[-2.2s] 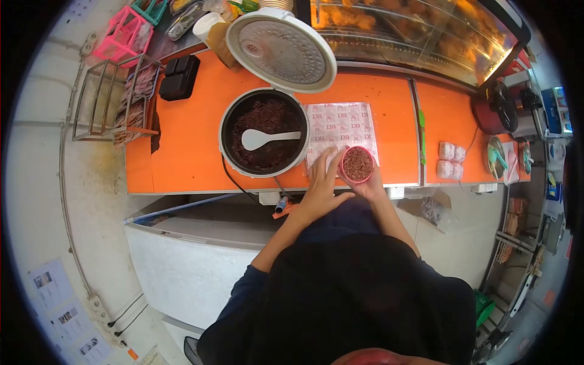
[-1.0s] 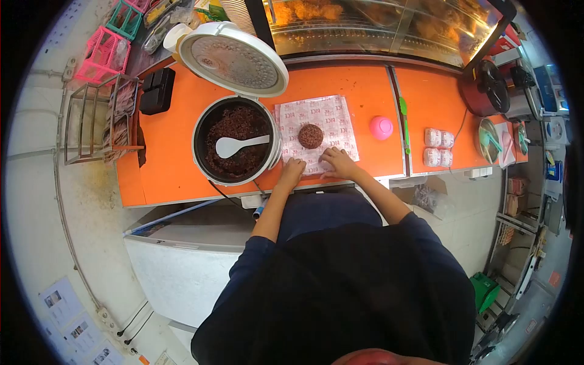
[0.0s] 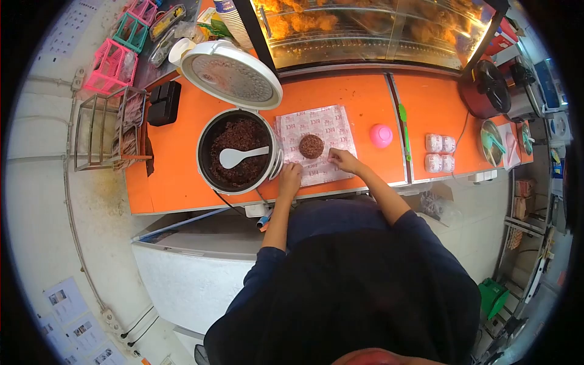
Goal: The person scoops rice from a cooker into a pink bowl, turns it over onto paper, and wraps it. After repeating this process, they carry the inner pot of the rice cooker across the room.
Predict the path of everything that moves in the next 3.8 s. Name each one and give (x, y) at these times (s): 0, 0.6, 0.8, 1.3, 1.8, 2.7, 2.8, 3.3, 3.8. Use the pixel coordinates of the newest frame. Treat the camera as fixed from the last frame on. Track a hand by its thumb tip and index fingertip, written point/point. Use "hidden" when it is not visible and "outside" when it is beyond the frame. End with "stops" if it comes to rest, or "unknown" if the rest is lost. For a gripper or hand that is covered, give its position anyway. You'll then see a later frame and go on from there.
pink-printed wrapping paper sheet: (316, 144) (319, 162) (318, 157) (317, 154) (318, 162) (320, 164) (319, 161) (318, 162) (310, 163)
round portion of red rice: (311, 146) (319, 160) (317, 155) (316, 157) hidden hidden hidden hidden hidden
left hand: (300, 172)/(301, 168) (295, 174)/(297, 171) (296, 165)/(296, 165) (327, 186)/(325, 166) (329, 181)/(321, 167) (310, 180)/(311, 172) (307, 176)/(309, 169) (304, 164)/(304, 161) (316, 186)/(311, 177)
right hand: (330, 168)/(331, 165) (350, 162)/(349, 162) (343, 149)/(343, 152) (333, 138)/(324, 120) (320, 161)/(320, 161) (337, 166)/(335, 162) (336, 163)/(333, 158) (331, 158)/(328, 154) (304, 167)/(310, 151)

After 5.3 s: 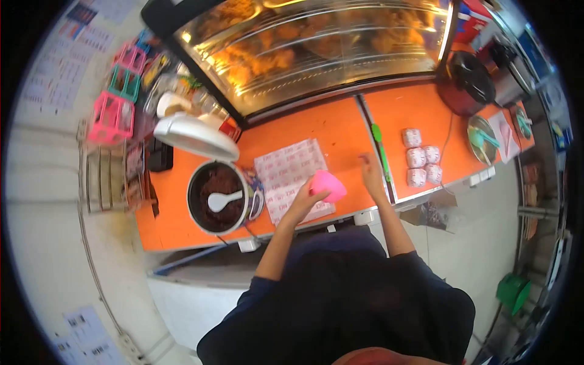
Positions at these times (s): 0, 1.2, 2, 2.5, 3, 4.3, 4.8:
pink plastic bowl: (328, 187) (230, 252) (242, 239) (239, 238) (238, 240) (184, 218) (187, 246)
white rice paddle: (224, 200) (203, 185) (207, 183) (208, 181) (221, 193) (169, 202) (210, 183)
round portion of red rice: hidden hidden hidden hidden hidden (188, 215) (192, 245)
left hand: (329, 193)/(325, 176) (249, 259)/(229, 237) (264, 244)/(236, 225) (261, 240)/(235, 225) (259, 240)/(233, 227) (201, 214)/(175, 209) (204, 242)/(178, 244)
right hand: (364, 161)/(362, 157) (211, 181)/(208, 177) (205, 177)/(208, 176) (213, 180)/(218, 179) (212, 184)/(218, 182) (180, 198)/(176, 193) (213, 178)/(217, 178)

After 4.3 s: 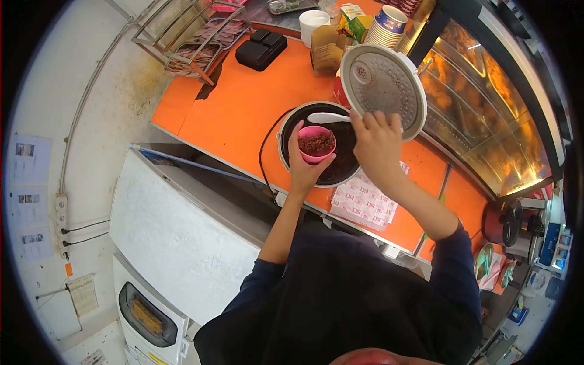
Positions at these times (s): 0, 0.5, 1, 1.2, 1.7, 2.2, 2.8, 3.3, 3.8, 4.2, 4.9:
pink plastic bowl: (317, 145) (278, 172) (319, 202) (316, 203) (301, 202) (308, 146) (274, 166) (284, 177) (282, 163) (299, 148) (269, 162)
white rice paddle: (330, 118) (327, 127) (324, 161) (324, 160) (325, 157) (322, 139) (329, 147) (311, 143) (315, 133) (320, 129) (310, 150)
round portion of red rice: (317, 144) (277, 173) (318, 203) (315, 203) (300, 203) (306, 146) (274, 166) (284, 177) (282, 163) (299, 148) (269, 162)
left hand: (334, 156)/(304, 124) (298, 182)/(257, 158) (331, 218)/(312, 184) (328, 219)/(310, 185) (317, 216)/(294, 186) (329, 154)/(293, 125) (294, 178)/(251, 147) (301, 192)/(258, 155) (300, 175)/(257, 144) (318, 160)/(277, 128) (286, 174)/(247, 145)
right hand: (358, 131)/(357, 122) (338, 126)/(340, 129) (334, 158)/(332, 154) (334, 157)/(329, 154) (339, 153)/(336, 150) (346, 168)/(337, 140) (338, 150)/(341, 154) (319, 145)/(317, 148) (332, 139)/(326, 136) (341, 165)/(336, 137) (320, 150)/(325, 152)

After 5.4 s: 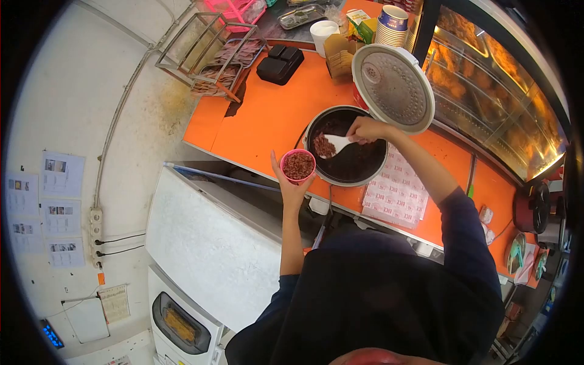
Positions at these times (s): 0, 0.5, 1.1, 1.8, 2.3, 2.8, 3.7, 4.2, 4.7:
pink plastic bowl: (298, 166) (339, 149) (284, 162) (301, 168) (340, 146) (345, 146) (351, 147) (347, 149) (341, 146)
white rice paddle: (339, 142) (348, 149) (341, 145) (342, 142) (355, 139) (363, 143) (355, 149) (360, 138) (347, 148)
round portion of red rice: (298, 166) (334, 152) (283, 162) (301, 168) (339, 146) (343, 148) (346, 149) (347, 149) (376, 169)
left hand: (316, 175)/(272, 152) (353, 159)/(318, 126) (304, 171)/(251, 150) (321, 179)/(284, 154) (358, 158)/(325, 125) (365, 159)/(323, 122) (360, 165)/(336, 118) (359, 166)/(342, 131) (352, 162)/(322, 122)
right hand: (352, 140)/(350, 144) (363, 179)/(359, 155) (348, 146)/(347, 151) (350, 144)/(349, 148) (371, 167)/(365, 147) (378, 157)/(376, 139) (368, 161)/(371, 159) (375, 145)/(369, 138) (363, 160)/(358, 149)

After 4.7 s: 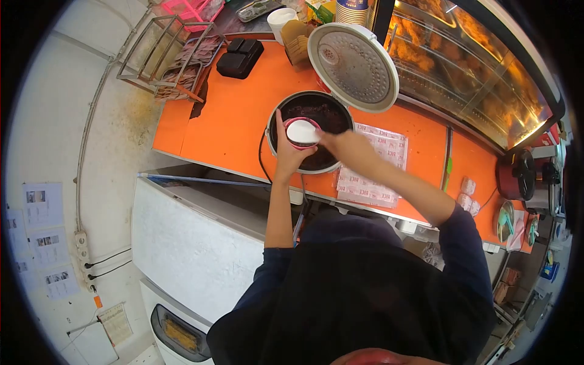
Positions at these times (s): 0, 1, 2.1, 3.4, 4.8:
pink plastic bowl: (302, 133) (380, 178) (432, 175) stops
white rice paddle: (308, 134) (415, 170) stops
pink-printed wrapping paper sheet: (376, 160) (376, 160) (376, 160) (376, 167) (373, 177)
round portion of red rice: (343, 152) (385, 176) (380, 166) (374, 172) hidden
left hand: (317, 149)/(280, 111) (383, 194)/(375, 161) (354, 189)/(361, 184) (371, 200)/(378, 182) (355, 179)/(360, 175)
right hand: (326, 145)/(321, 134) (396, 171)/(382, 165) (390, 196)/(393, 181) (380, 154)/(379, 144) (382, 185)/(380, 180)

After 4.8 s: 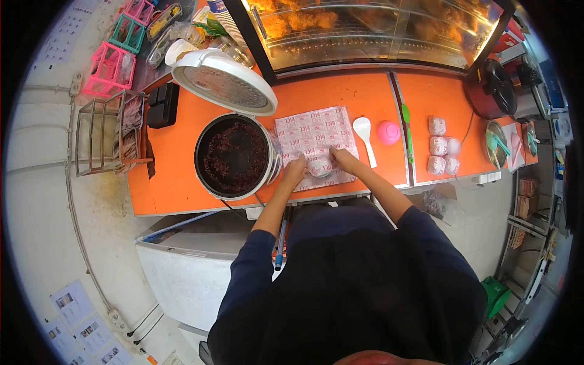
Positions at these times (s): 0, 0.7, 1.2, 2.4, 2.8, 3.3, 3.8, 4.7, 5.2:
pink plastic bowl: (389, 132) (389, 132) (389, 132) (388, 132) (351, 152) (228, 154) (256, 151) (255, 169) (237, 150)
pink-printed wrapping paper sheet: (319, 165) (316, 171) (320, 174) (451, 129) (451, 129) (451, 129) hidden hidden hidden
left hand: (304, 174)/(307, 167) (306, 187)/(306, 177) (320, 191)/(311, 170) (359, 149)/(356, 152) (318, 207)/(292, 182) (213, 202)/(182, 201) (216, 201)/(232, 184) stops
right hand: (334, 168)/(331, 163) (318, 163)/(328, 161) (309, 165)/(316, 157) (390, 138)/(395, 127) (355, 159)/(346, 143) (223, 174)/(213, 151) (252, 152)/(237, 151) (250, 171)/(244, 167) (237, 159)/(234, 152)

